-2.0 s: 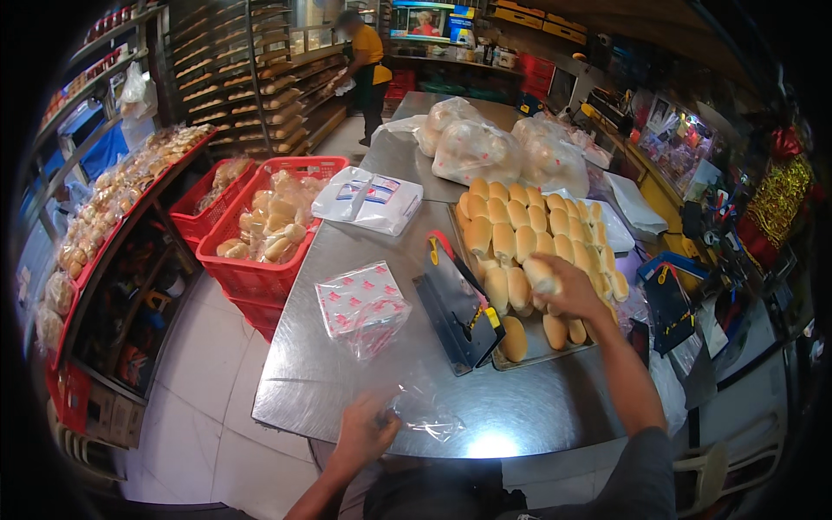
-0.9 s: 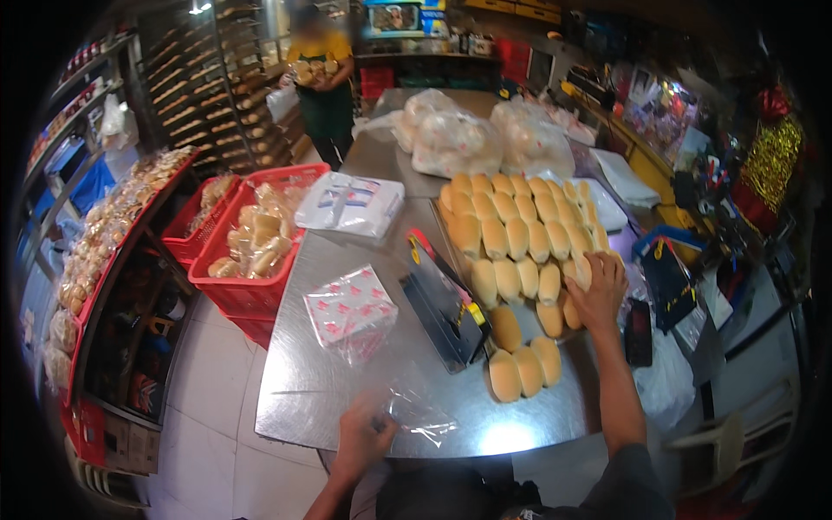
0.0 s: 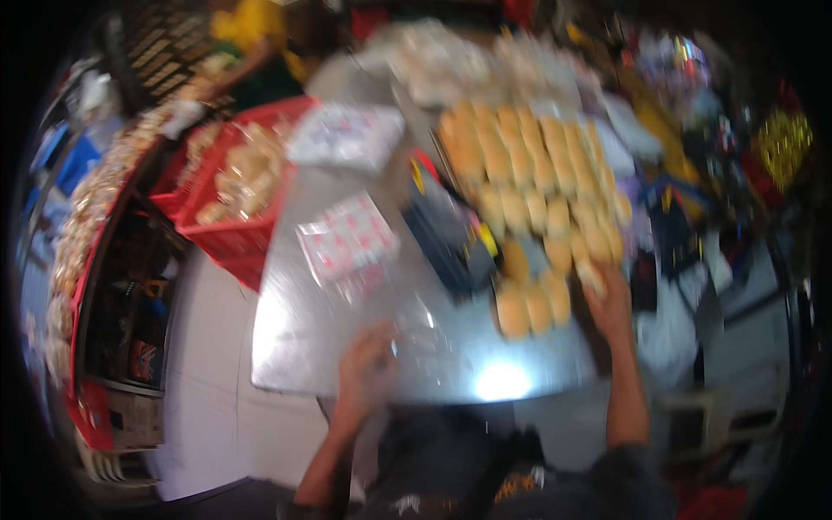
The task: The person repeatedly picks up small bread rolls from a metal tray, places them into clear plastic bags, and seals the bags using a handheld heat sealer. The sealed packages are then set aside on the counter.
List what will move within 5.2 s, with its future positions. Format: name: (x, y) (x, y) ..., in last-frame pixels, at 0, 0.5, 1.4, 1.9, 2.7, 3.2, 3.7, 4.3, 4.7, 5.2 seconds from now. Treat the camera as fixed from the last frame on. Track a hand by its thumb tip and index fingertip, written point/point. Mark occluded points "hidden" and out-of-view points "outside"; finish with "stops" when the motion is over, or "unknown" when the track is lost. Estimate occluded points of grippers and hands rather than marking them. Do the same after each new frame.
clear plastic bag: (419, 348) (416, 344) (427, 347) (427, 342) (331, 317) (395, 320) (410, 323) (390, 344) (395, 326) (374, 326)
pair of bread rolls: (524, 311) (519, 310) (521, 308) (521, 308) (540, 294) (559, 337) (470, 337) (432, 313) (445, 310) (435, 340)
bread roll: (556, 298) (554, 302) (555, 339) (567, 336) (589, 329) stops
bread roll: (591, 277) (595, 283) (601, 296) stops
left hand: (383, 357)/(393, 336) (376, 361)/(389, 331) (392, 357)/(400, 330) (392, 356)/(397, 334) (294, 311)/(293, 294) (389, 338)/(403, 291) (435, 365)/(454, 310) (453, 361)/(481, 324) (445, 354)/(440, 342) (445, 322)/(448, 310)
right hand: (588, 284)/(595, 258) (550, 316)/(541, 276) (551, 321)/(559, 300) (557, 328)/(558, 312) (554, 302)/(540, 275) (548, 361)/(571, 311) (451, 345)/(460, 299) (441, 344)/(445, 320) (438, 333)/(445, 307) (422, 345)/(444, 306)

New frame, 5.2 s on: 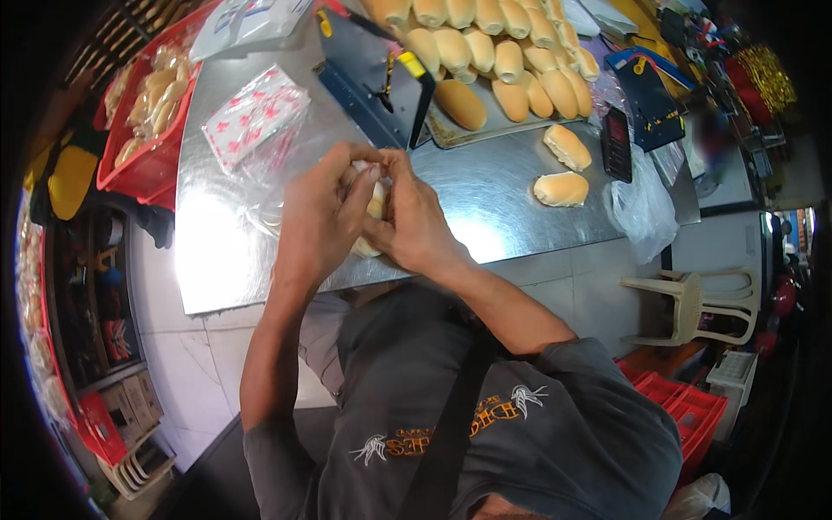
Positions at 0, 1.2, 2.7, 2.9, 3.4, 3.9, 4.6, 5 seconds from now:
clear plastic bag: (286, 201) (344, 218) (353, 227) (282, 232) (321, 177) (322, 207) (315, 195) (303, 181)
pair of bread rolls: (370, 208) (371, 223) (378, 222) hidden hidden hidden (316, 179) (303, 171)
pair of bread rolls: (523, 97) (519, 104) (436, 216) (398, 213) (362, 183) (348, 196) (324, 218) (296, 220)
left hand: (373, 180)/(375, 165) (357, 242)/(360, 226) (356, 204)/(355, 199) (360, 211)/(359, 184) (329, 176)/(327, 134) (279, 191)/(296, 151) (298, 126)/(279, 139) (250, 132)/(240, 156)
right hand: (352, 215)/(374, 163) (489, 96)/(519, 85) (463, 254)/(443, 167) (407, 246)/(392, 177) (369, 201)/(329, 146) (345, 227)/(315, 197) (369, 191)/(367, 177) (387, 163)/(384, 153)

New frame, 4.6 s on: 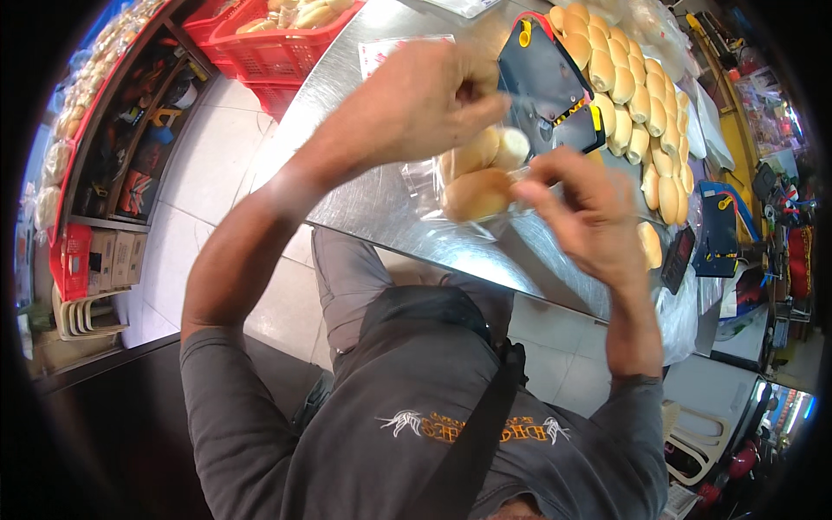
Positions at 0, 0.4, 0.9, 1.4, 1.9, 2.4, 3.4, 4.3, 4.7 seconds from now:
clear plastic bag: (474, 169) (496, 158) (495, 168) (492, 176) (511, 184) (504, 186) (524, 213) (488, 204) (475, 200)
pair of bread rolls: (468, 156) (480, 140) (503, 160) (513, 173) (521, 179) hidden hidden hidden hidden
pair of bread rolls: (478, 192) (484, 182) (493, 187) (500, 199) (516, 208) hidden hidden hidden hidden
bread roll: hidden hidden hidden (589, 163) (611, 152) (529, 177) (548, 213) hidden hidden
left hand: (492, 106)/(465, 103) (486, 85)/(452, 96) (447, 115)/(464, 115) (445, 149)/(506, 111) (506, 184)/(534, 131) (495, 247)/(525, 98) (522, 181)/(528, 188) (498, 176)/(513, 165) (421, 123)/(459, 141)
right hand: (523, 194)/(531, 182) (564, 183)/(565, 174) (563, 180)/(562, 167) (584, 162)/(602, 151) (589, 195)/(617, 131) (524, 228)/(530, 158) (587, 194)/(588, 163) (499, 171)/(493, 129) (490, 229)/(498, 168)

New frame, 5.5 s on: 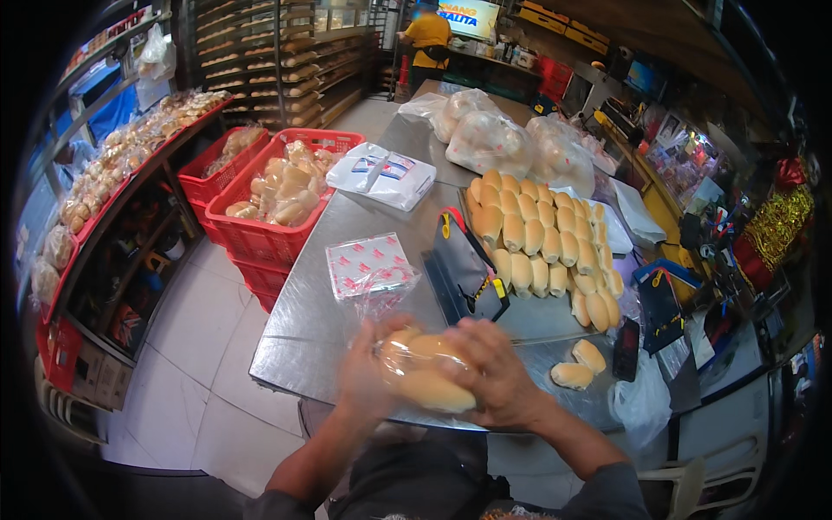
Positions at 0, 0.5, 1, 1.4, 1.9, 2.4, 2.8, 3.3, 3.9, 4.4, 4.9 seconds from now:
clear plastic bag: (426, 370) (421, 476) (365, 393) (413, 288) (407, 316) (294, 141) (266, 182) (266, 182) hidden hidden hidden
clear plastic bag: hidden hidden hidden hidden hidden hidden (375, 288) (372, 277) (373, 277) (392, 293) (380, 318)
left hand: (356, 316)/(399, 323) (448, 414)/(467, 436) (436, 436)/(443, 403) (474, 305)/(466, 268) (458, 328)/(453, 304) (348, 200)/(357, 161) (377, 313)/(380, 292) (380, 302)/(381, 286) (366, 271)/(358, 272) (417, 346)/(416, 339) (425, 343)/(416, 356)
right hand: (447, 402)/(455, 347) (459, 451)/(433, 435) (464, 419)/(461, 410) (501, 274)/(506, 275) (499, 319)/(498, 317) (496, 333)/(497, 329) (428, 378)/(426, 363) (389, 261)/(391, 260) (383, 289)/(384, 277) (365, 288)/(362, 266) (419, 366)/(424, 345)

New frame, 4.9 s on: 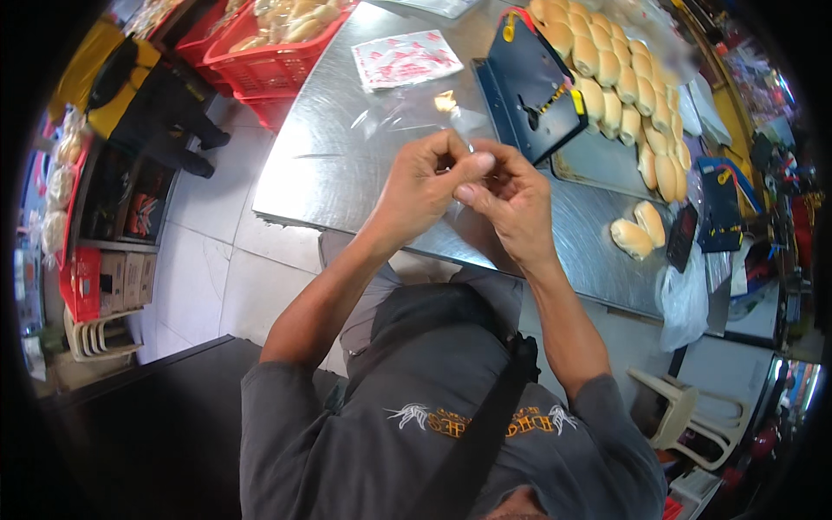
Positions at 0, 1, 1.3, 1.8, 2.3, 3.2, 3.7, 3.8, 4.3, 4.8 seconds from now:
clear plastic bag: (416, 120) (448, 187) (458, 164) (449, 119) (468, 172) (445, 164) (463, 181) (458, 178) (459, 186) (460, 184)
pair of bread rolls: (672, 178) (672, 178) (661, 172) (661, 170) (571, 220) (487, 196) (481, 206) (478, 204) stops
pair of bread rolls: hidden hidden hidden hidden hidden hidden (656, 117) (656, 117) (642, 100) (638, 103)
left hand: (474, 155)/(461, 173) (411, 162)/(435, 156) (411, 158)/(428, 153) (378, 130)/(409, 102) (475, 198)/(518, 168) (469, 227)/(508, 171) (456, 210)/(470, 182) (455, 213)/(462, 191) (464, 213)/(464, 199) (465, 215)/(464, 202)
right hand: (464, 184)/(473, 159) (610, 234)/(642, 196) (648, 179)/(674, 158) (651, 167)/(644, 153) (569, 252)/(563, 195) (473, 211)/(487, 192) (644, 109)/(673, 121) (636, 102)/(666, 109) (622, 106)/(641, 89) (616, 105)/(628, 94)

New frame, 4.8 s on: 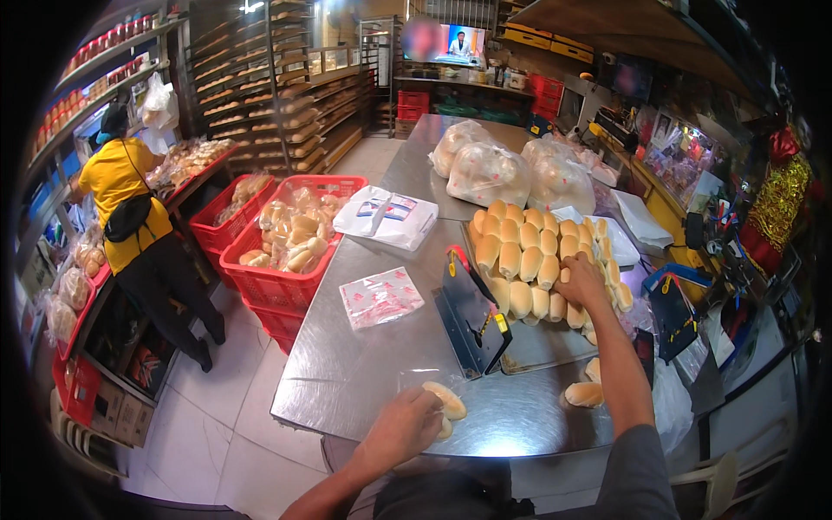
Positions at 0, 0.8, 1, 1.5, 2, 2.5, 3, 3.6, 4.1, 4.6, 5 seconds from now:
clear plastic bag: (432, 396) (434, 401) (437, 391) (434, 389) (437, 392) (419, 390) (426, 377) (438, 398) (428, 381) (428, 403) (418, 405)
pair of bread rolls: (443, 408) (444, 410) (446, 402) (444, 404) (444, 405) (430, 391) hidden hidden (411, 380) hidden hidden
pair of bread rolls: (572, 273) (584, 281) (596, 278) (580, 302) (568, 341) (460, 404) (429, 367) (441, 406) (432, 387) (421, 407) (416, 409)
left hand: (439, 418)/(436, 409) (440, 425)/(434, 420) (440, 419)/(434, 414) (439, 410)/(431, 406) (438, 404)/(431, 402) (432, 402)/(436, 388) (391, 364)/(408, 335) (426, 374)/(430, 351) (424, 341)/(422, 335) (434, 358)/(427, 356) (430, 358)/(427, 354)
right hand: (555, 284)/(564, 267) (571, 285)/(580, 270) (594, 257)/(588, 273) (583, 296)/(568, 292) (580, 344)/(553, 321) (453, 427)/(459, 385) (434, 397)/(422, 343) (451, 417)/(452, 403) (463, 383)/(467, 374) (450, 419)/(433, 386) (442, 422)/(427, 402)

